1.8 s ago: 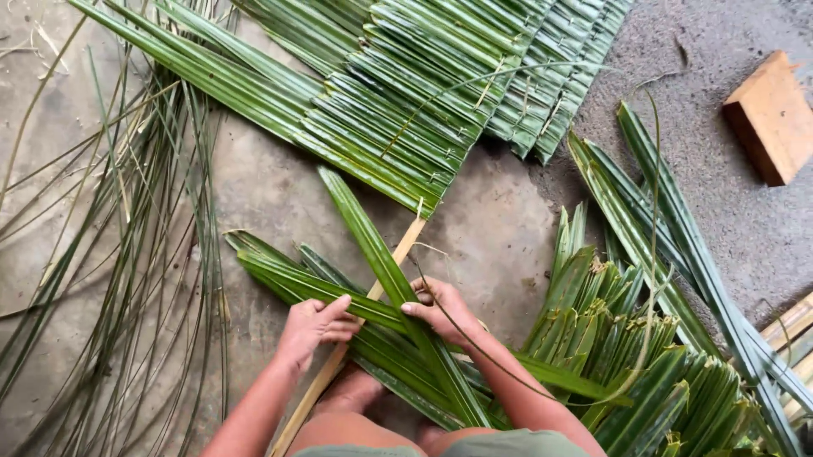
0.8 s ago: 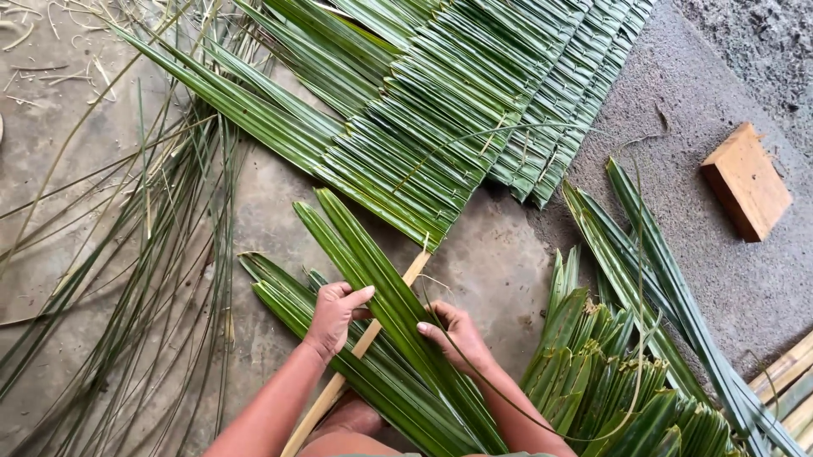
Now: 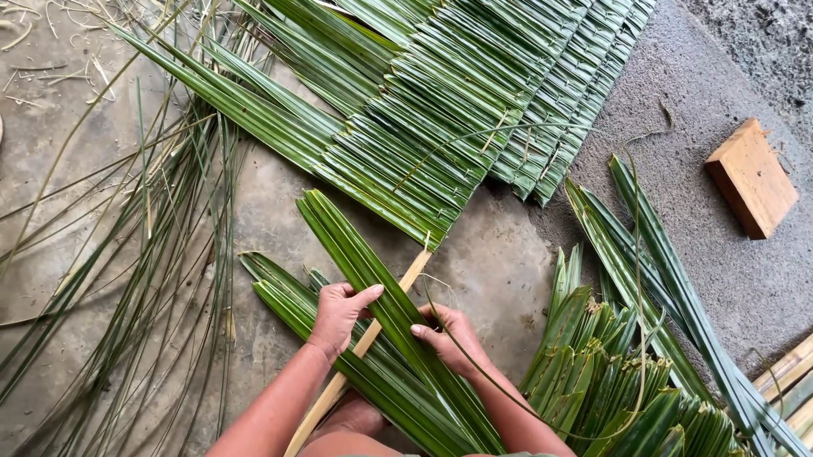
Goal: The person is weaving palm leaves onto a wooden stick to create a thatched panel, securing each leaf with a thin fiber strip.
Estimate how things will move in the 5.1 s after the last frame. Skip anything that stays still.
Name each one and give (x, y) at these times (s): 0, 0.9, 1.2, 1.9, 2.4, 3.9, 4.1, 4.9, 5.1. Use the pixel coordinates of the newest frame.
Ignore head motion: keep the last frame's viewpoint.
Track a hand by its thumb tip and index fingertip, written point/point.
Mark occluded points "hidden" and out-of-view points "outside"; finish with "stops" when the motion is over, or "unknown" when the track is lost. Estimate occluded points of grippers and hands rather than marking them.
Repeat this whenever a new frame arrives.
pair of green palm leaves: (399, 314) (416, 267) (419, 268) (415, 266) (423, 270) (414, 263) (412, 262) (355, 222) (355, 220)
left hand: (381, 288)/(371, 301) (371, 244)/(358, 254) (376, 242)/(366, 253) (374, 243)/(367, 249) (406, 254)/(394, 256) (414, 249)/(389, 267) (403, 237)/(424, 260) (423, 244)/(401, 257) (416, 245)/(387, 256)
right hand: (413, 327)/(411, 323) (432, 284)/(434, 275) (435, 284)/(436, 272) (434, 282)/(436, 270) (431, 280)/(434, 268) (412, 253)/(414, 258) (415, 252)/(417, 259) (416, 252)/(418, 255) (425, 247)/(423, 249)

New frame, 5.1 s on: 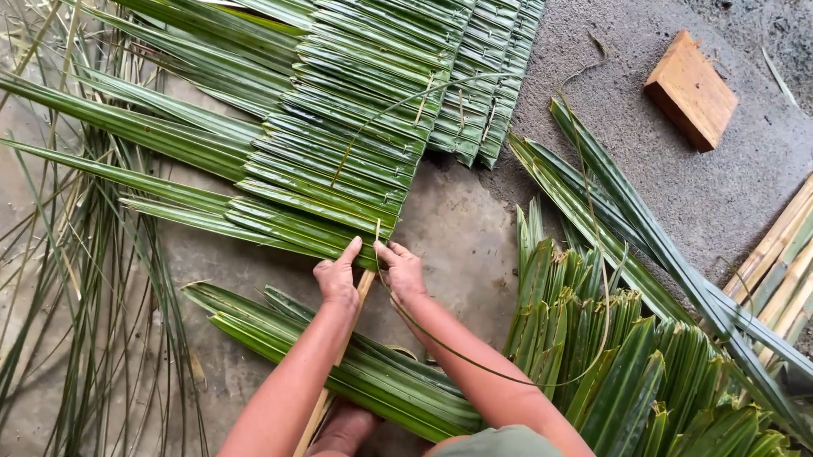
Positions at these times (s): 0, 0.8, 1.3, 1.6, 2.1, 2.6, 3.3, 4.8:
right hand: (376, 240)/(376, 242) (370, 271)/(366, 270) (370, 271)/(366, 271) (372, 272)/(367, 270) (382, 262)/(376, 241) (377, 265)/(376, 264) (372, 269)/(367, 271) (379, 245)/(378, 252)

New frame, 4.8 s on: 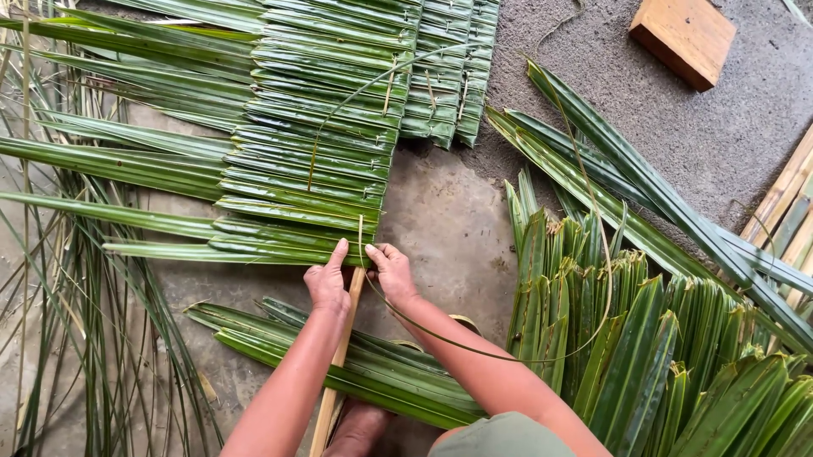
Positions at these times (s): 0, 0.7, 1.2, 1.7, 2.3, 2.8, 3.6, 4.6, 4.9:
thin fiber strip: (556, 359) (556, 359) (556, 359) (556, 359) (556, 359) (556, 359) (554, 358) (555, 358) (541, 352)
left hand: (350, 243)/(333, 266) (344, 240)/(332, 259) (343, 241)/(330, 263) (340, 244)/(329, 263) (343, 241)/(329, 264) (354, 232)/(334, 256) (350, 237)/(330, 260) (357, 236)/(337, 254) (355, 238)/(340, 244)
right hand: (365, 246)/(366, 253) (363, 247)/(365, 237) (364, 245)/(365, 233) (383, 242)/(392, 232) (365, 248)/(366, 251) (368, 239)/(369, 245) (359, 268)/(365, 261) (368, 252)/(375, 246) (367, 217)/(381, 209)

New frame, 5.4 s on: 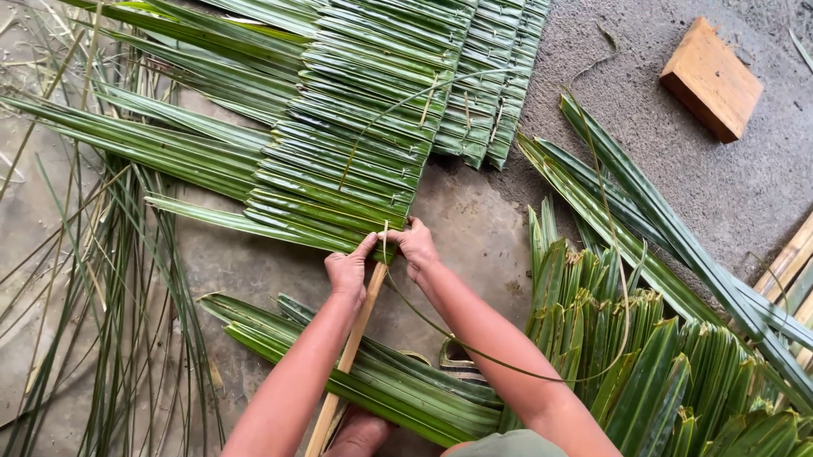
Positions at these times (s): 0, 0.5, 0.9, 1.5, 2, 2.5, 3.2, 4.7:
pair of green palm leaves: (305, 225) (302, 224) (299, 223) (299, 224) (292, 226) (298, 220) (296, 221) (290, 215)
thin fiber strip: (574, 380) (574, 380) (574, 380) (526, 318) (518, 308) (537, 345) (554, 355) (582, 390)
left hand: (378, 240)/(364, 246) (378, 232)/(359, 245) (377, 229)/(357, 244) (376, 231)/(362, 251) (377, 223)/(358, 243) (373, 232)/(358, 245) (372, 231)/(358, 243) (372, 216)/(353, 237)
right hand: (376, 235)/(400, 217) (373, 235)/(393, 223) (367, 204)/(367, 182) (344, 212)/(353, 203) (332, 187)/(330, 177) (391, 193)/(392, 192) (378, 227)/(381, 228) (382, 232)/(381, 225)

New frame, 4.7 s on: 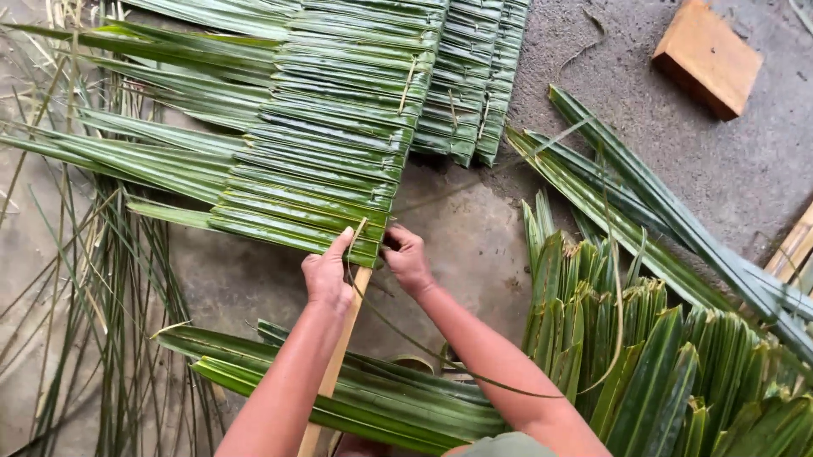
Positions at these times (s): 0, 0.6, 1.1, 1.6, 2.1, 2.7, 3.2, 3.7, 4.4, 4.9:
pair of green palm leaves: (277, 228) (275, 223) (278, 225) (279, 225) (282, 227) (290, 235) (285, 235) (295, 233) (285, 227) (285, 225)
thin fiber strip: (572, 396) (590, 385) (579, 378) (587, 368) (587, 373) (546, 381) (423, 338) (392, 194) (436, 243) (408, 310)
thatched palm panel on wooden stick: (346, 99) (354, 85) (356, 88) (358, 89) (354, 92) (333, 99) (314, 94) (319, 92) (320, 88) (325, 82)
left hand: (360, 224)/(343, 246) (353, 226)/(339, 246) (357, 224)/(344, 243) (358, 227)/(348, 239) (361, 228)/(343, 246) (361, 240)/(350, 257) (356, 240)/(329, 271) (364, 243)/(352, 260) (344, 228)/(335, 245) (352, 227)/(347, 241)
right hand: (371, 239)/(369, 232) (377, 250)/(377, 260) (375, 236)/(382, 244) (371, 238)/(386, 244) (376, 239)/(380, 245) (349, 280)/(348, 281) (298, 446)/(292, 430) outside (300, 219)/(301, 209) (308, 226)/(308, 225)

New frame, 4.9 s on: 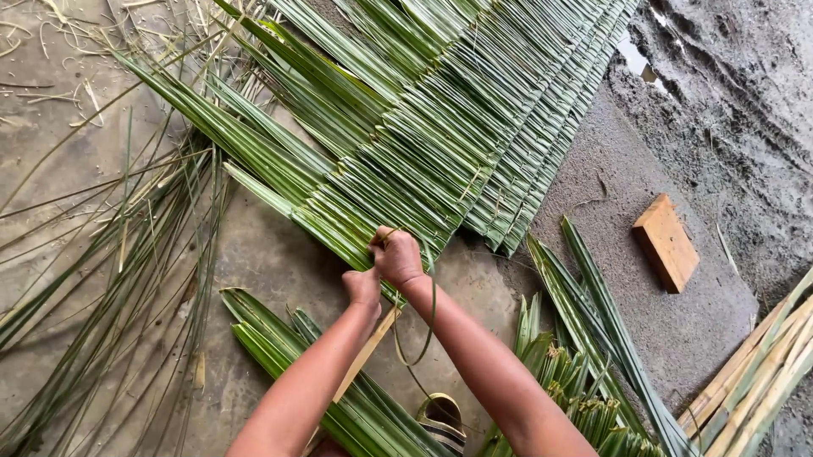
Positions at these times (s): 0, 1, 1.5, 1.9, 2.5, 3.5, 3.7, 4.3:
pair of green palm leaves: (330, 237) (363, 230) (367, 232) (365, 236) (366, 232) (367, 234) (366, 234) (373, 235)
thin fiber strip: (422, 353) (413, 245) (412, 284) (469, 303) (474, 346) (422, 284) (444, 327) (419, 296)
thatched palm panel on wooden stick: (434, 146) (462, 158) (466, 156) (464, 162) (466, 158) stops
left hand: (389, 263)/(376, 273) (430, 256)/(409, 266) (434, 259)/(411, 265) (428, 265)/(410, 272) (432, 263)/(408, 267) (431, 263)/(411, 268) (433, 264)/(411, 265) (432, 263)/(420, 260)
right hand: (370, 247)/(372, 246) (426, 296)/(432, 285) (421, 355)/(413, 356) (420, 297)/(426, 294) (432, 314)/(431, 295) (424, 304)/(424, 308) (419, 370)/(415, 370) (414, 312)/(421, 338)

